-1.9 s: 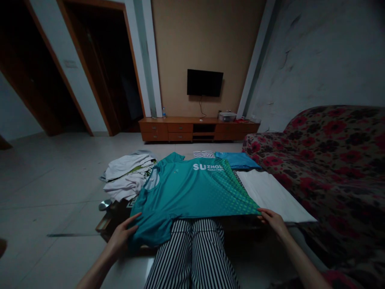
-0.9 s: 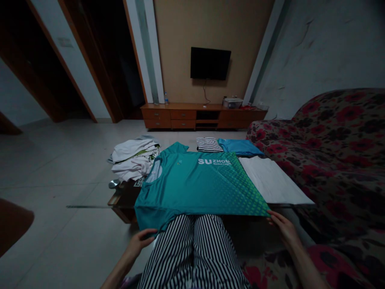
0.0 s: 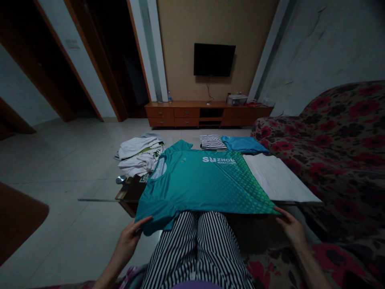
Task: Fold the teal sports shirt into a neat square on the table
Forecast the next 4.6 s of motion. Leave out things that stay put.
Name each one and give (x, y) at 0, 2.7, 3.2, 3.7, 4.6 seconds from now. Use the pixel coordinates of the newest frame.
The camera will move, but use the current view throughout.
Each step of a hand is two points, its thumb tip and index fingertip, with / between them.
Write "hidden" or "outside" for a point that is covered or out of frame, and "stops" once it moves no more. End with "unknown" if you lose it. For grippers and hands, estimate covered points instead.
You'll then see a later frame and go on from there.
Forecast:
teal sports shirt: (202, 185) (197, 183) (200, 165) (198, 176) (203, 171)
right hand: (277, 218)/(275, 208) (277, 187)/(274, 190) (248, 157)/(248, 161) (240, 155)/(240, 158) (241, 159)/(241, 159)

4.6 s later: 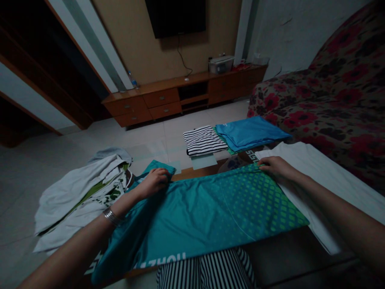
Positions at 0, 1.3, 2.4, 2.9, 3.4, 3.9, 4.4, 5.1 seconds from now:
teal sports shirt: (202, 215) (186, 225) hidden outside (204, 236) (200, 210) (201, 209) (200, 214)
left hand: (166, 185)/(167, 186) (130, 194)/(128, 189) unknown
right hand: (259, 168)/(257, 167) (318, 167)/(307, 160) unknown

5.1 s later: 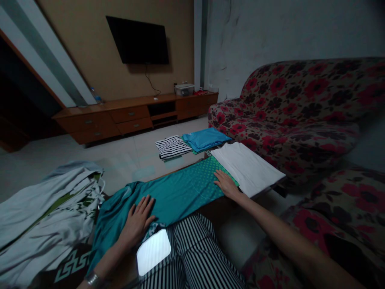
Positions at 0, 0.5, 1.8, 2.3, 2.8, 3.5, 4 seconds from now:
teal sports shirt: (173, 197) (170, 205) (157, 220) (144, 232) (152, 226) (145, 230) (145, 230)
left hand: (154, 216)/(154, 200) (149, 239)/(153, 213) (150, 246)/(148, 222) (82, 251)/(78, 242) (74, 279)/(81, 261) (74, 267)/(66, 248) (70, 269)/(67, 270)
right hand: (216, 182)/(214, 174) (219, 186)/(217, 178) (99, 219)/(96, 224) (96, 232)/(94, 234) (96, 228)/(90, 230) (91, 225)/(86, 230) (90, 223)/(81, 231)

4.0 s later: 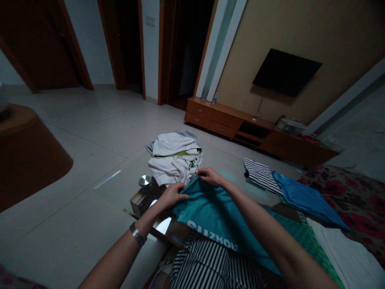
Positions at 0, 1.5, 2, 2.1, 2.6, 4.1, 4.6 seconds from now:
teal sports shirt: (239, 225) (246, 232) (243, 227) (242, 226) (245, 228) (230, 223) (241, 224)
left hand: (188, 196)/(185, 194) (195, 191)/(196, 194) (197, 191)/(197, 192) (197, 191)/(197, 191) (198, 191)/(197, 191) (199, 192)/(198, 183) (202, 192)/(200, 182)
right hand: (202, 178)/(195, 178) (214, 202)/(208, 205) (225, 164)/(226, 160) (224, 169)/(224, 169) (224, 178)/(224, 176) (207, 164)/(209, 163) (242, 180)/(238, 178)

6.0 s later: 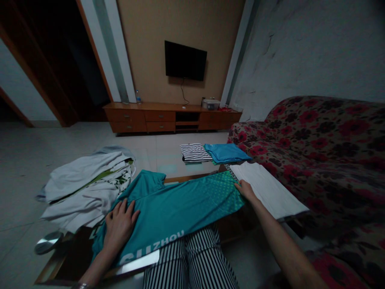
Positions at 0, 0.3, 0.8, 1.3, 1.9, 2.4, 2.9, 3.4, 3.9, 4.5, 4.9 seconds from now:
teal sports shirt: (177, 209) (183, 215) (187, 220) (194, 219) (192, 223) (188, 223) (188, 224) (196, 223) (200, 217) (195, 223) (195, 222)
left hand: (136, 211)/(133, 202) (143, 215)/(140, 205) (144, 218)/(141, 207) (146, 220)/(143, 208) (145, 222)/(143, 208) (137, 228)/(136, 213) (132, 229)/(133, 216) (122, 230)/(126, 222) (115, 233)/(120, 226) (120, 229)/(127, 223) (119, 229)/(124, 226)
right hand: (237, 184)/(238, 185) (248, 188)/(249, 186) (235, 180)/(233, 178) unknown

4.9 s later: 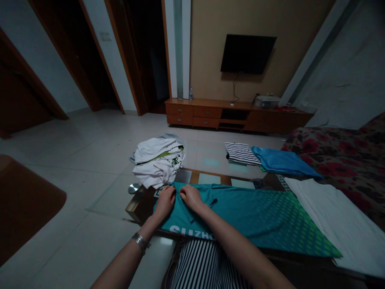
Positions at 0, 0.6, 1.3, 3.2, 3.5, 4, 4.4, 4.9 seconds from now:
teal sports shirt: (238, 215) (240, 216) (246, 216) (236, 213) (243, 213) (260, 211) (273, 218) (273, 218)
left hand: (174, 194)/(177, 193) (172, 195)/(175, 190) (170, 192)/(174, 187) (160, 203)/(160, 191) (211, 192)/(210, 184) (291, 189)/(290, 185) unknown
right hand: (181, 193)/(180, 194) (191, 225)/(189, 214) (213, 196)/(209, 193) (291, 241)/(284, 228) (347, 264)/(341, 264) (330, 241)/(323, 244) (339, 241)/(334, 245) (369, 249)/(359, 242)

